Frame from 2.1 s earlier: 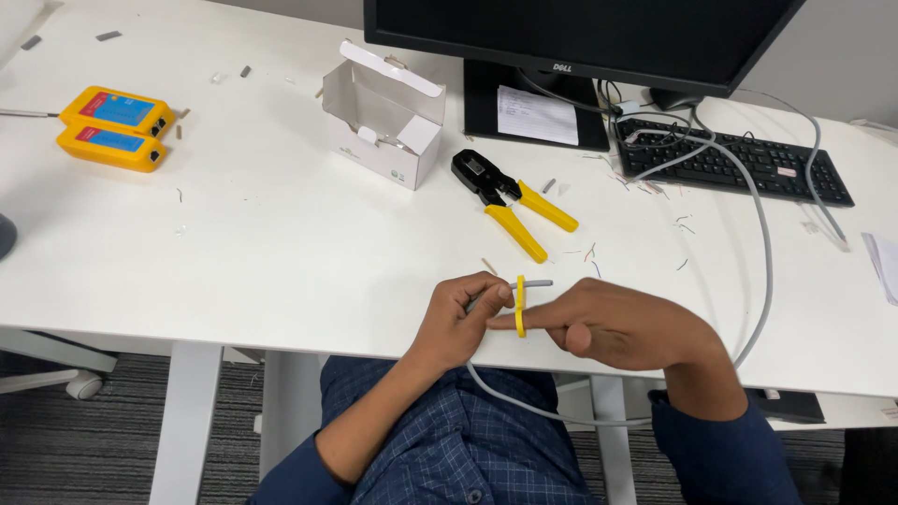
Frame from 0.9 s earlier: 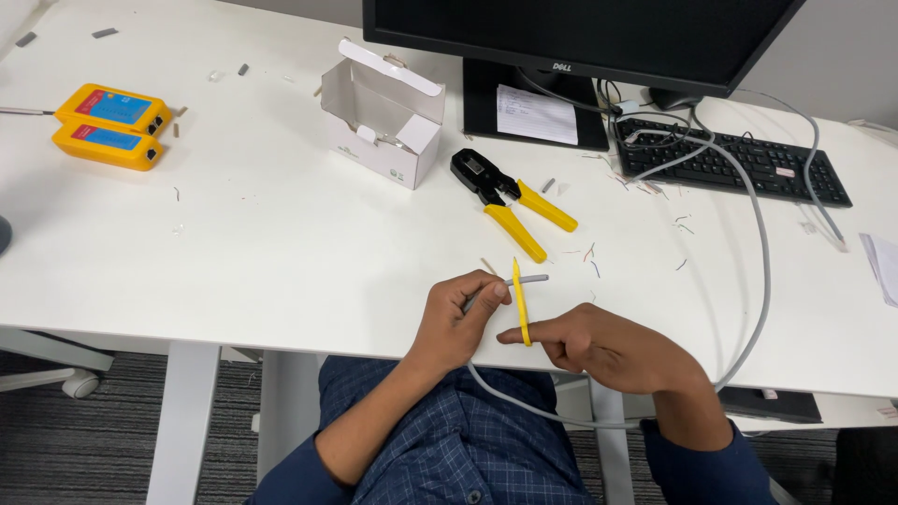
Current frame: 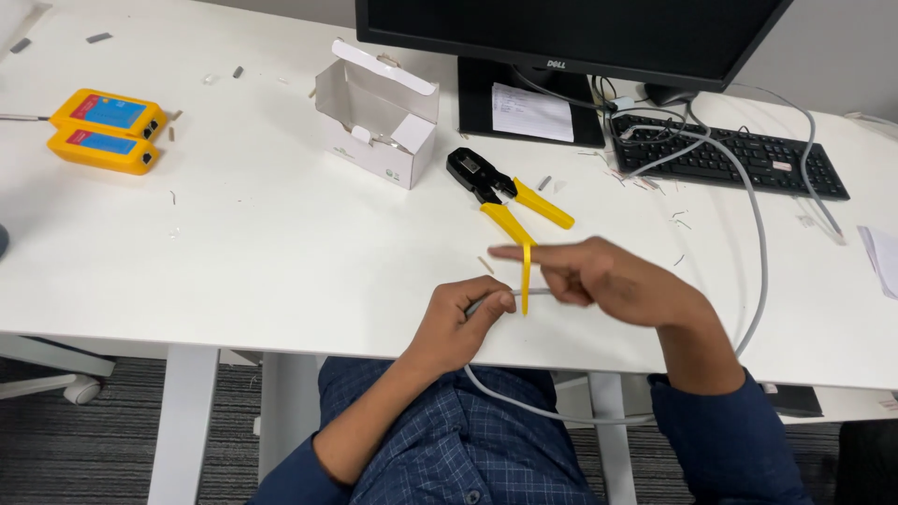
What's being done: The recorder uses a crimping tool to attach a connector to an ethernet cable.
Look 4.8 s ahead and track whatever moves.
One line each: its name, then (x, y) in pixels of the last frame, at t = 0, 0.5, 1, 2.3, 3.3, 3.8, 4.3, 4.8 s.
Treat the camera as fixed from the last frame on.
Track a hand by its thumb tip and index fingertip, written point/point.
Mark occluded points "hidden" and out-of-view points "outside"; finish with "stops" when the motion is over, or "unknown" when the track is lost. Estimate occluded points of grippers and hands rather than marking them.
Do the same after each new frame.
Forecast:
small yellow wire stripper: (526, 278) (520, 300) (513, 290) (511, 284) (512, 304) (515, 274) (514, 311) (518, 278)
right hand: (600, 265)/(505, 262) (594, 311)/(503, 310) (573, 313)/(504, 326) (559, 372)/(519, 300) (558, 415)/(502, 334) (534, 341)/(513, 263) (545, 418)/(495, 340) (539, 366)/(515, 267)

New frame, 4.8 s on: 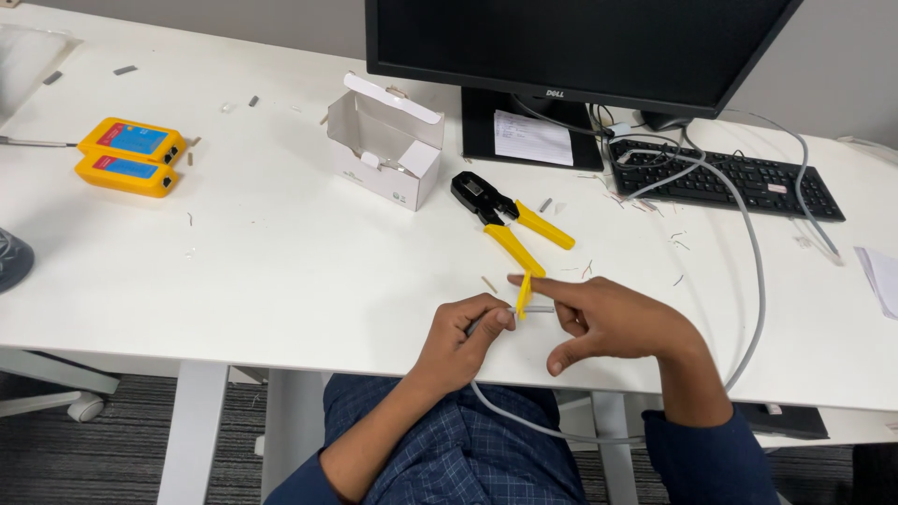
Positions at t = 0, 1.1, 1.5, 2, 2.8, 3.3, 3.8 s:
small yellow wire stripper: (523, 295) (517, 311) (526, 314) (527, 315) (507, 292) (509, 299) (525, 293)
left hand: (509, 312)/(514, 325) (500, 300)/(507, 313) (508, 311)/(514, 319) (512, 321)/(520, 325) (494, 291)/(504, 313) (493, 294)/(502, 310) (511, 317)/(517, 326)
right hand: (544, 379)/(520, 284) (535, 403)/(504, 342) (526, 348)/(518, 338) (525, 336)/(516, 325) (506, 325)/(507, 317) (504, 345)/(502, 327) (595, 266)/(505, 267)

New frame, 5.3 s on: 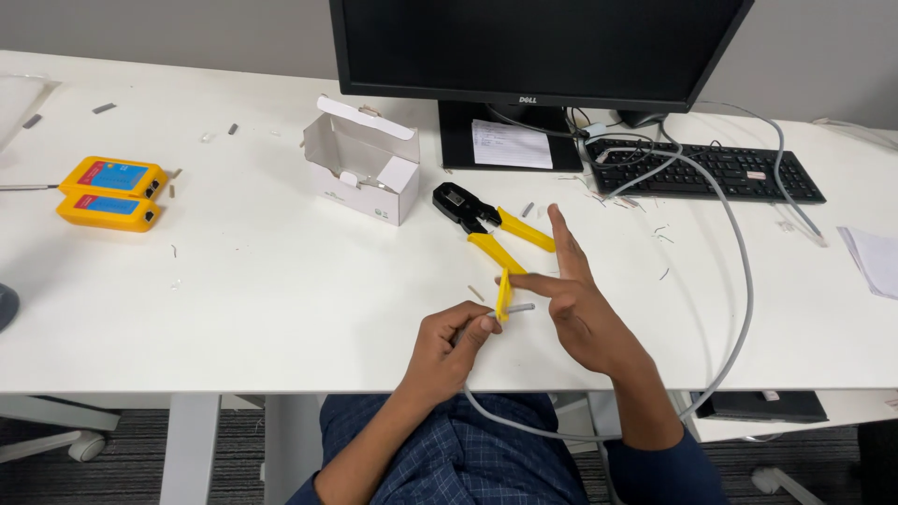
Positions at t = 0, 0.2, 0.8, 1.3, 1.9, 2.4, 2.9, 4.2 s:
small yellow wire stripper: (504, 296) (498, 314) (496, 312) (502, 306) (497, 307) (501, 298) stops
left hand: (492, 318)/(500, 328) (481, 302)/(492, 312) (480, 300)/(489, 310) (486, 308)/(493, 317) (481, 307)/(489, 319) (487, 316)/(496, 324) (498, 323)/(504, 328) (489, 311)/(497, 321)
right hand: (563, 300)/(509, 283) (579, 333)/(501, 339) (585, 313)/(498, 341) (569, 301)/(510, 330) (573, 304)/(506, 334) (564, 290)/(508, 301) (568, 284)/(508, 280) (558, 288)/(507, 294)

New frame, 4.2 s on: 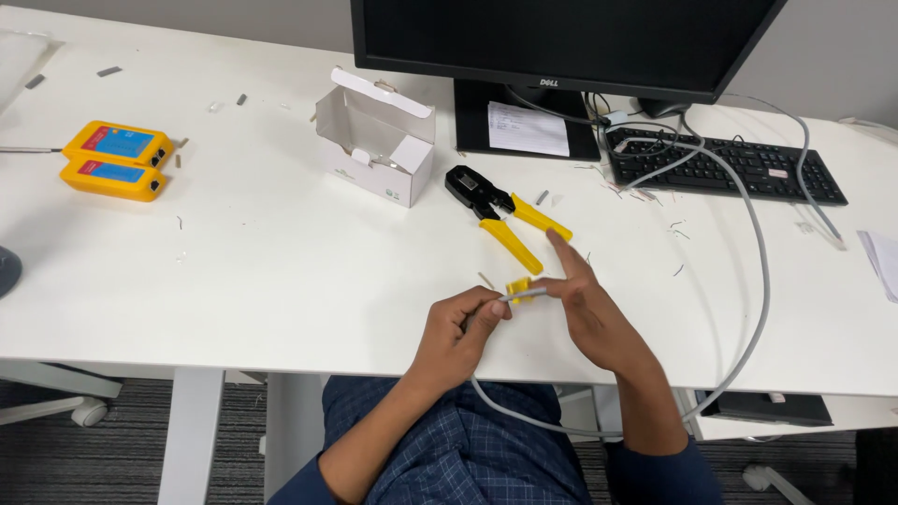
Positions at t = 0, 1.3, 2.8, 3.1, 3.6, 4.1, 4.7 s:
gray ethernet cable: (758, 332) (764, 336) (768, 338) (771, 339) (775, 345) (769, 344) (762, 338)
small yellow wire stripper: (519, 290) (525, 304) (518, 301) (522, 305) (546, 283) (524, 292) (524, 292)
left hand: (505, 307)/(511, 317) (507, 304)/(512, 311) (501, 306)/(512, 311) (500, 307)/(511, 316) (478, 286)/(491, 305) (501, 308)/(510, 318) (514, 313)/(515, 315)
right hand: (579, 287)/(522, 290) (573, 311)/(518, 334) (521, 326)/(509, 339) (525, 335)/(518, 351) (534, 313)/(535, 322) (540, 303)/(549, 282) (535, 299)/(527, 294)

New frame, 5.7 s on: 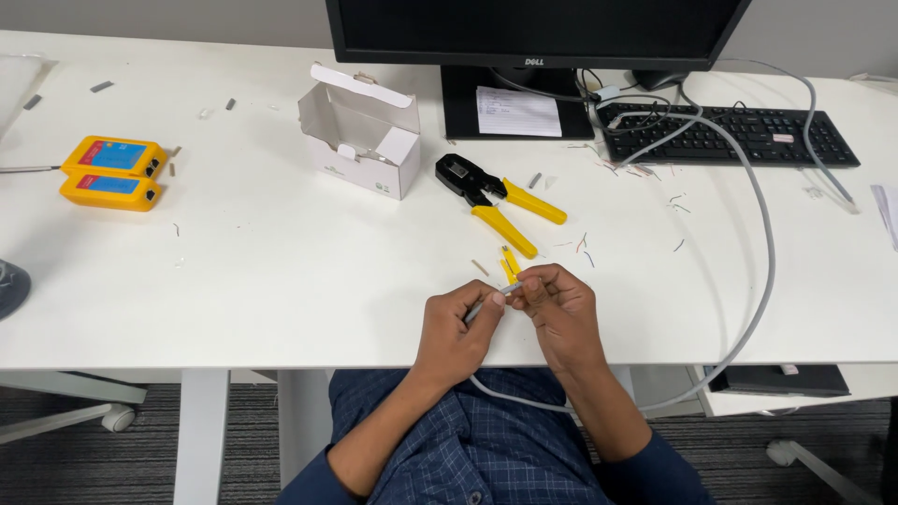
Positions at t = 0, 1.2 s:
left hand: (499, 295)/(504, 308) (518, 302)/(503, 297)
right hand: (531, 281)/(520, 277) (520, 297)/(514, 288)

